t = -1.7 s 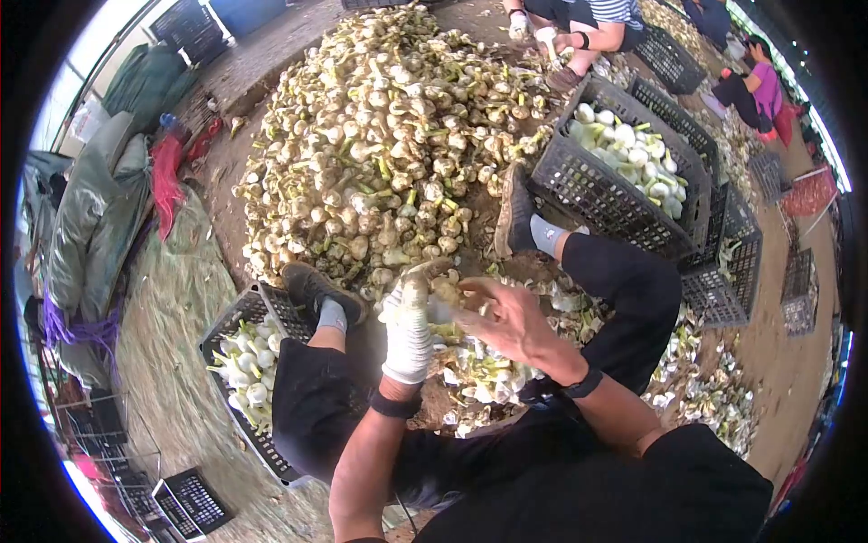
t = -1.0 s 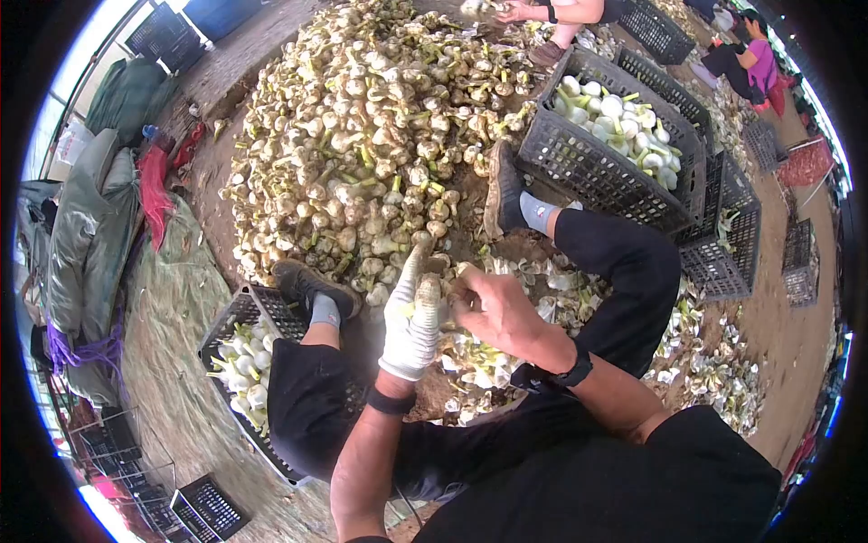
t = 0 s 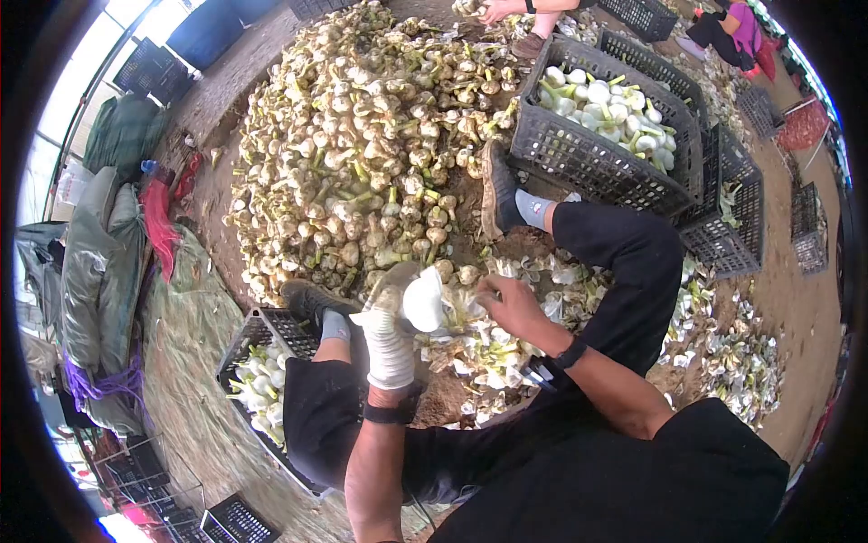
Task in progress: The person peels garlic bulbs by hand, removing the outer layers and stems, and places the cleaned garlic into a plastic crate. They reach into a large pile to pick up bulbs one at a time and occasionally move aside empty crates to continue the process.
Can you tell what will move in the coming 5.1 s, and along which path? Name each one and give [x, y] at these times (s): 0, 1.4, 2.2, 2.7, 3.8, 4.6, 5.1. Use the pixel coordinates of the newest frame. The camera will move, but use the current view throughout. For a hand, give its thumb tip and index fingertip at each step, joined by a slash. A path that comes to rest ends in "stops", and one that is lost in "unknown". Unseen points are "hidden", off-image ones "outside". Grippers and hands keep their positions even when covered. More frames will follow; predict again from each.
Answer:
garlic bulb: [425, 301] [469, 295] hidden hidden hidden hidden hidden
garlic bulb: hidden hidden [433, 214] [445, 263] [442, 290] [431, 291] [403, 299]
left hand: [389, 287]/[409, 268] [472, 300]/[439, 264] [472, 315]/[460, 290] [439, 289]/[404, 261] [410, 281]/[438, 262] [401, 275]/[425, 263] [374, 295]/[394, 269]
right hand: [486, 292]/[485, 288] [490, 263]/[457, 289] [431, 201]/[434, 189] [464, 237]/[470, 235] [469, 262]/[453, 276] [442, 274]/[434, 277] [476, 262]/[477, 265]

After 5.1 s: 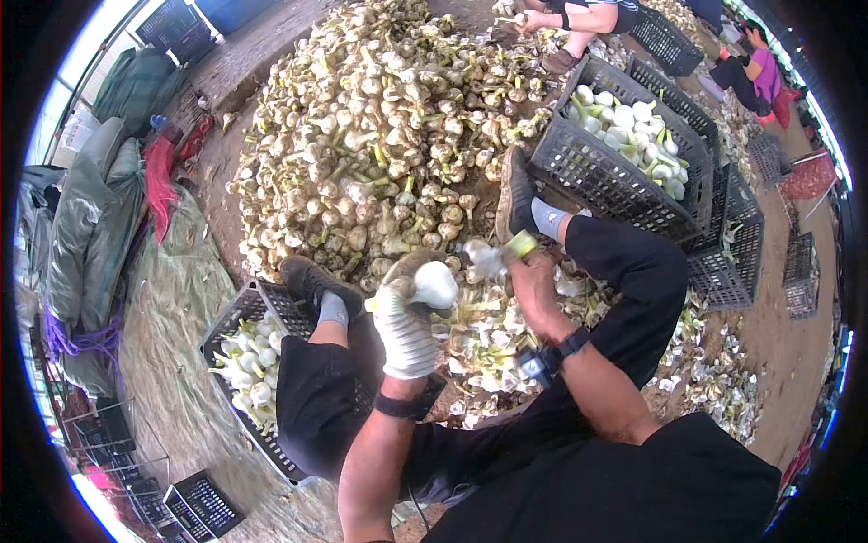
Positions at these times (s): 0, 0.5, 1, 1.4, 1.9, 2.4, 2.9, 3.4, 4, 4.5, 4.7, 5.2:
garlic bulb: [433, 285] [464, 283] [460, 296] [468, 293] [473, 289] [472, 294] [477, 297] [488, 301] hidden hidden hidden hidden
garlic bulb: hidden hidden hidden hidden hidden hidden hidden hidden hidden [458, 225] [460, 257] [468, 276]
left hand: [405, 277]/[424, 254] [452, 272]/[454, 242] [446, 272]/[439, 234] [445, 271]/[452, 263] [458, 272]/[459, 256] [459, 276]/[465, 265] [462, 282]/[462, 256] [501, 300]/[478, 272] [519, 334]/[505, 299] [469, 280]/[434, 255] [452, 261]/[429, 240] [477, 297]/[437, 253]
right hand: [498, 260]/[497, 263] [470, 294]/[472, 271] [485, 289]/[489, 287] [491, 298]/[494, 289] [493, 298]/[493, 278] [493, 305]/[501, 289] [512, 282]/[514, 269] [507, 279]/[473, 297] [474, 240]/[479, 217] [474, 217]/[475, 219] [481, 240]/[479, 242] [489, 269]/[482, 266]

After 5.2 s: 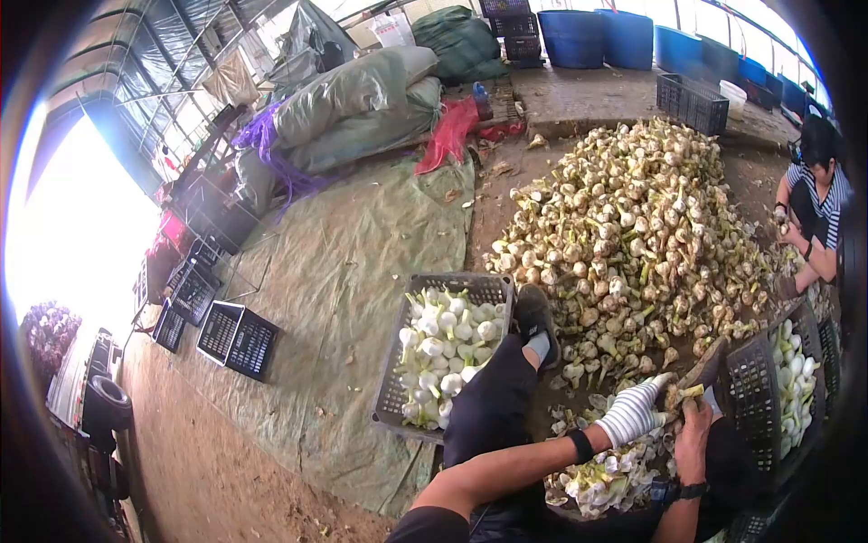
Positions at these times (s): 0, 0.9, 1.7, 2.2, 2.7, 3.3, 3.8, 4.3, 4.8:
garlic bulb: [671, 396] [670, 378] [678, 387] [678, 390] [668, 387] [657, 373] [660, 395] [665, 396] [675, 405]
left hand: [665, 413]/[666, 369] [672, 379]/[659, 366] [677, 374]/[672, 375] [670, 364]/[677, 375] [668, 369]/[682, 376] [649, 349]/[665, 351] [670, 367]/[676, 373] [679, 387]/[678, 365] [683, 393]/[679, 364]
right hand: [687, 400]/[681, 397] [686, 410]/[693, 382] [678, 410]/[687, 382] [690, 395]/[684, 384] [685, 395]/[681, 386] [656, 417]/[662, 408] [666, 406]/[674, 400] [664, 412]/[678, 408] [685, 408]/[679, 403]

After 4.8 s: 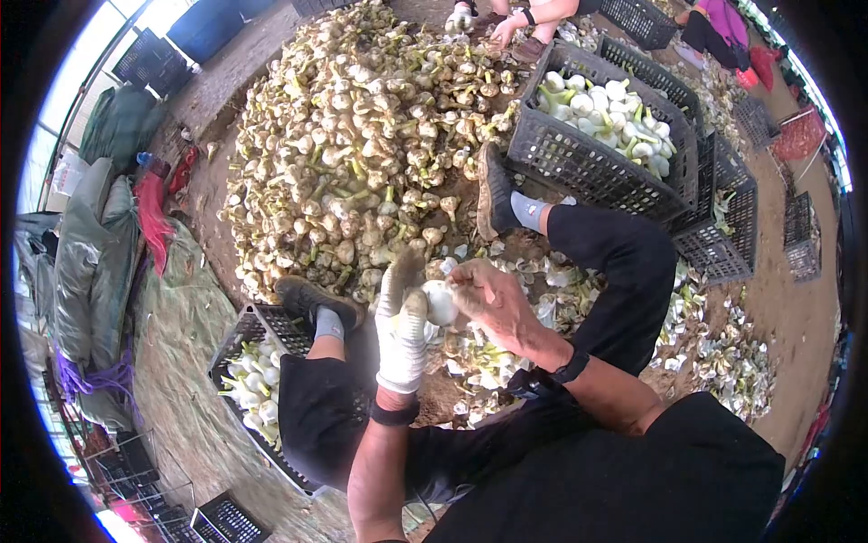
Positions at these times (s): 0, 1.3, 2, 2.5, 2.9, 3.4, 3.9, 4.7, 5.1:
garlic bulb: [438, 301] [444, 300] [205, 379] hidden hidden hidden hidden hidden hidden
garlic bulb: hidden hidden hidden hidden [487, 292] [458, 291] [455, 287] [457, 294] [450, 292]
left hand: [426, 291]/[409, 253] [426, 290]/[436, 273] [197, 397]/[200, 346] [217, 356]/[237, 305] [260, 314]/[283, 282] [465, 298]/[449, 275] [469, 304]/[443, 276] stops
right hand: [451, 298]/[448, 289] [469, 309]/[477, 297] [470, 301]/[469, 288] [456, 291]/[454, 273] [499, 278]/[495, 269] [487, 264]/[479, 256] [495, 297]/[489, 288] [468, 282]/[472, 284] [469, 276]/[468, 277]

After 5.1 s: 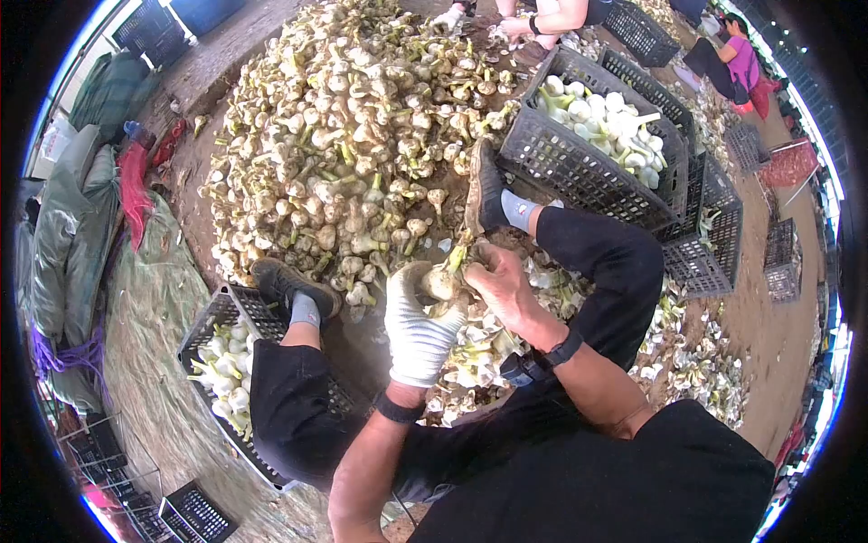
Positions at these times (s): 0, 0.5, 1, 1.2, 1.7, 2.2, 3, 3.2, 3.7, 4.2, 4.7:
garlic bulb: [441, 282] [442, 285] [448, 284] [450, 288] [433, 284] [436, 281] [423, 296] [427, 293] [442, 308] [457, 297] [471, 280]
left hand: [460, 297]/[428, 267] [462, 295]/[432, 268] [435, 287]/[442, 263] [437, 286]/[433, 253] [427, 276]/[429, 252] [425, 269]/[428, 254] [384, 273]/[422, 259] [406, 274]/[430, 258] [424, 280]/[449, 272] [438, 285]/[447, 270] [462, 291]/[444, 256]
right hand: [461, 267]/[459, 268] [459, 271]/[458, 266] [499, 247]/[476, 247] [467, 268]/[457, 277] [460, 273]/[452, 278] [452, 286]/[445, 278] [455, 308]/[472, 307] [448, 308]/[462, 294] [460, 311]/[476, 307] [482, 286]/[494, 285] [469, 279]/[462, 275]

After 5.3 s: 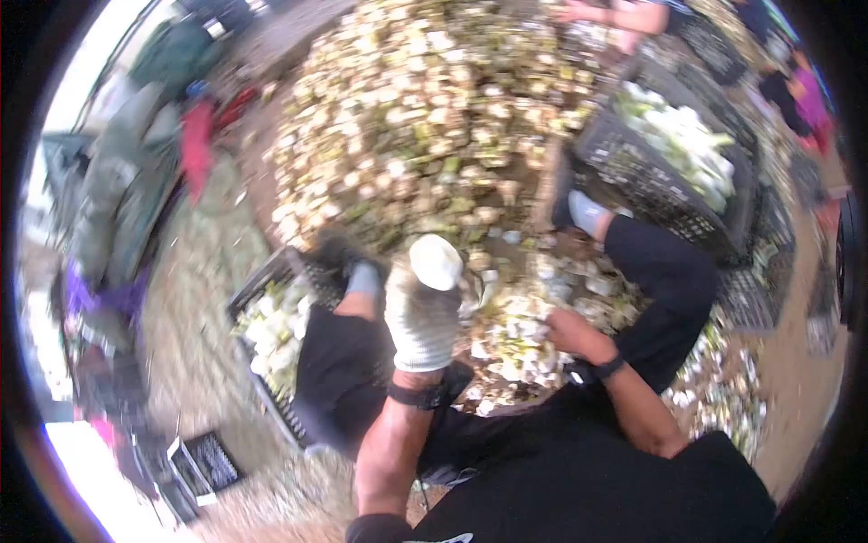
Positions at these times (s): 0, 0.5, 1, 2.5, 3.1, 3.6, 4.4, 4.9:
garlic bulb: hidden [467, 259] hidden [498, 269] [500, 268] [512, 261] [494, 280] [494, 294]
left hand: [389, 274]/[428, 246] [292, 280]/[308, 258] [383, 252]/[388, 238] [490, 267]/[501, 253] [507, 272]/[502, 248] [489, 261]/[499, 247] [464, 261]/[492, 245] [462, 264]/[499, 253]
right hand: [549, 332]/[550, 329] [497, 292]/[509, 290] [480, 279]/[481, 259] [528, 256]/[518, 259] [529, 254]/[520, 251] [541, 259]/[529, 257] [527, 314]/[528, 275] [533, 293]/[535, 278]

